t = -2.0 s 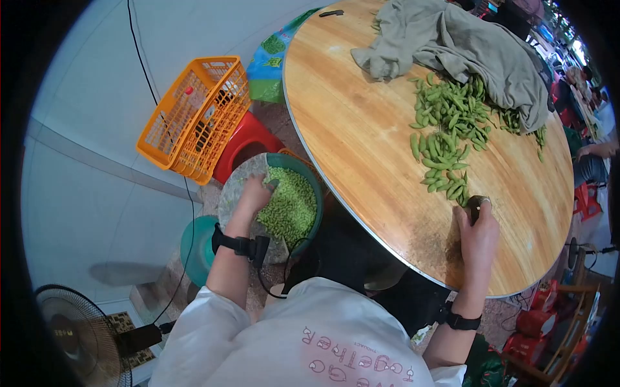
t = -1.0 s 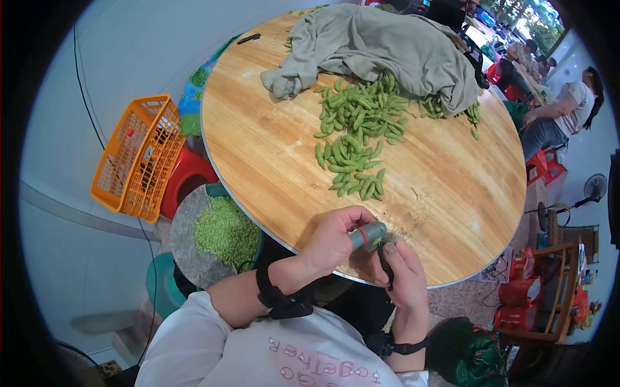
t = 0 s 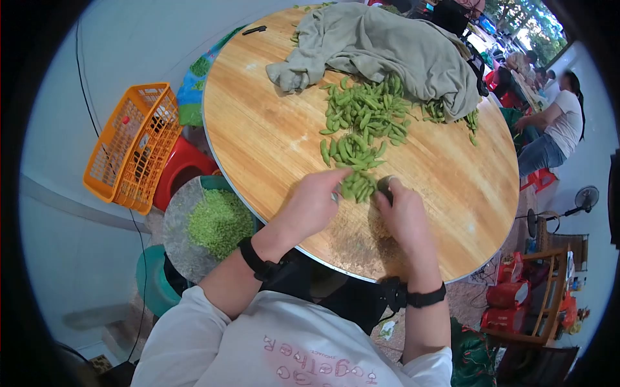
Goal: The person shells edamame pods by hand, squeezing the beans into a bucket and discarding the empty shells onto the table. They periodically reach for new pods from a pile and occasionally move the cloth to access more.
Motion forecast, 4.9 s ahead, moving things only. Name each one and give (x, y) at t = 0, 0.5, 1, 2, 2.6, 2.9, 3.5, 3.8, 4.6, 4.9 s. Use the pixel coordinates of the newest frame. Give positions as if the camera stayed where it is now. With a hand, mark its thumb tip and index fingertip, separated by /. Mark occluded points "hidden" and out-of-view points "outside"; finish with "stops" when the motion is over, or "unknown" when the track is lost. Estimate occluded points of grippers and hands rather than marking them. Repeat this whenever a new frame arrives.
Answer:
green edamame pod: hidden (391, 245) (378, 242) (384, 236) (389, 239) hidden hidden hidden hidden hidden
handful of shelled beans: hidden hidden (355, 221) (366, 231) hidden hidden hidden hidden hidden (362, 233)
left hand: (327, 194)/(350, 167) (387, 238)/(396, 221) (381, 232)/(383, 223) (386, 245)/(387, 230) (379, 250)/(393, 216) (378, 259)/(403, 238) (381, 243)/(389, 231) (367, 247)/(374, 237) (380, 243)/(391, 231) (379, 239)/(382, 232)
right hand: (381, 194)/(388, 189) (396, 245)/(386, 239) (394, 250)/(382, 260) (395, 242)/(386, 242) (394, 240)/(391, 237) (398, 245)/(392, 243) (408, 247)/(400, 247) (405, 252)/(403, 251) (404, 248)/(393, 259) (401, 249)/(391, 264)

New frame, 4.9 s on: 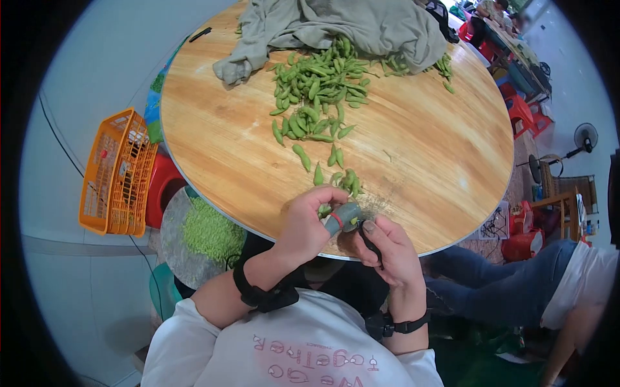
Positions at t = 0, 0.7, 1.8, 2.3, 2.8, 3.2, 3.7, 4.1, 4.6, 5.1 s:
handful of shelled beans: (325, 210) (330, 220) hidden hidden (316, 218) (316, 223) hidden hidden hidden hidden
left hand: (344, 213)/(347, 204) (354, 229)/(355, 216) (333, 228)/(341, 210) (333, 217)/(338, 209) (341, 227)/(343, 216) (331, 229)/(334, 208) (326, 234)/(329, 222) (332, 226)/(338, 222) (313, 208)/(323, 196) (334, 214)/(344, 203)
right hand: (370, 220)/(361, 239) (360, 225)/(351, 232) (343, 226)/(349, 221) (348, 230)/(339, 238) (350, 223)/(343, 229) (345, 221)/(346, 217) (339, 218)/(346, 223) (349, 213)/(352, 222) (346, 209)/(356, 205) (352, 218)/(348, 223)

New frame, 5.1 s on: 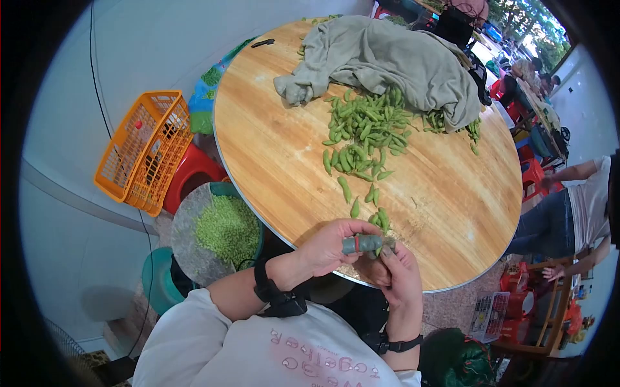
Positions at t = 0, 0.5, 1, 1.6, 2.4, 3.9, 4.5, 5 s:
green edamame pod: hidden hidden hidden hidden hidden (359, 237) (366, 241) (373, 245)
handful of shelled beans: hidden (352, 233) (355, 236) (350, 238) (344, 241) hidden (361, 227) (365, 228)
left hand: (370, 243)/(379, 236) (372, 240)/(376, 236) (372, 249)/(377, 243) (364, 254)/(375, 251) (362, 247)/(366, 239) (342, 255)/(354, 250) (371, 242)/(382, 222) (375, 231)/(381, 222)
right hand: (384, 249)/(379, 252) (384, 251)/(378, 264) (377, 253)/(371, 260) (383, 248)/(377, 248) (377, 256)/(379, 255) (370, 236)/(372, 228) (388, 237)/(382, 237) (389, 241)/(381, 257)

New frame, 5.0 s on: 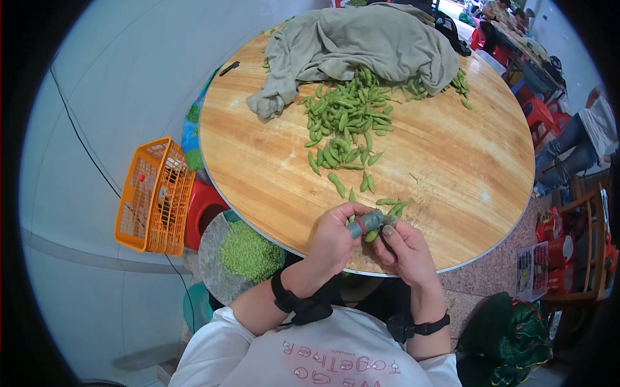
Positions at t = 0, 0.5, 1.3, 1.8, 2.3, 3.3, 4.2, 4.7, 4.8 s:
handful of shelled beans: (358, 220) (361, 220) (352, 228) hidden hidden (356, 231) (335, 248) (269, 243) (232, 239)
left hand: (370, 221)/(374, 210) (369, 220)/(379, 219) (367, 232)/(373, 219) (357, 232)/(358, 223) (361, 239)/(367, 230) (371, 236)/(374, 225) (339, 217)/(363, 234) (264, 224)/(286, 231) (229, 223)/(242, 226)
right hand: (387, 227)/(382, 245) (384, 231)/(383, 245) (378, 239)/(386, 223) (381, 241)/(376, 257) (384, 240)/(379, 253) (382, 228)/(383, 230) (372, 243)/(371, 243) (372, 230)/(381, 229) (363, 233)/(377, 235)

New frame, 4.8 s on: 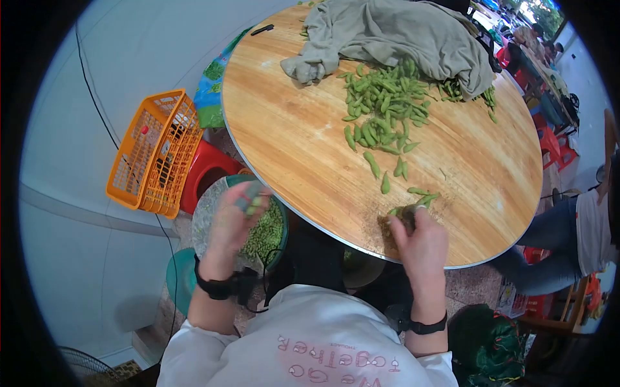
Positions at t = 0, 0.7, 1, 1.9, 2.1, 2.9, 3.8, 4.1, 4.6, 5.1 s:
green edamame pod: (385, 184) (385, 184) (380, 183) (397, 226) (402, 237) hidden hidden hidden hidden hidden
handful of shelled beans: hidden hidden hidden hidden hidden hidden hidden (389, 218) (393, 216) (391, 263)
left hand: (253, 186)/(267, 191) (391, 205)/(388, 194) (374, 190)/(371, 178) (394, 214)/(395, 217) (407, 231)/(409, 231) (390, 236)/(409, 229) (414, 223)/(415, 225) (409, 231)/(409, 224) (409, 236)/(420, 216) (391, 263)/(406, 249)
right hand: (398, 218)/(412, 221) (403, 238)/(406, 235) (388, 190)/(400, 194) (411, 230)/(404, 243) (416, 235)/(413, 250) (436, 210)/(443, 212) (421, 234)/(413, 242) (411, 233)/(407, 237) (419, 232)/(413, 238) (437, 237)/(435, 234)

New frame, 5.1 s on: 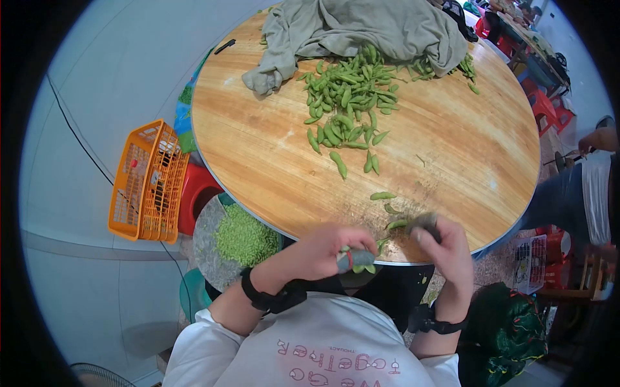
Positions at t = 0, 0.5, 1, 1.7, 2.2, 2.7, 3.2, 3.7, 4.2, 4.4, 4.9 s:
green edamame pod: (383, 195) (383, 195) (383, 195) (383, 195) (383, 195) (383, 195) (383, 195) (383, 195) (384, 202) (392, 199) (380, 227)
green edamame pod: (397, 223) (385, 214) (371, 228) (378, 234) hidden hidden hidden hidden hidden hidden hidden
handful of shelled beans: (362, 268) hidden hidden hidden (363, 215) hidden hidden hidden (338, 216) (364, 226) (345, 214)
left hand: (362, 268)/(378, 251) (376, 222)/(383, 209) (370, 215)/(365, 208) (378, 227)/(380, 217) (382, 229)/(387, 209) (371, 229)/(390, 197) (375, 231)/(383, 189) (368, 228)/(375, 219) (363, 221)/(368, 203) (379, 233)/(390, 210) (372, 218)/(374, 214)
right hand: (414, 234)/(413, 230) (392, 224)/(394, 225) (389, 233)/(380, 249) (388, 231)/(377, 237) (392, 223)/(386, 224) (386, 224)/(391, 218) (390, 217)/(388, 218) (402, 221)/(398, 227) (386, 212)/(393, 206) (394, 216)/(394, 213) (393, 230)/(387, 247)

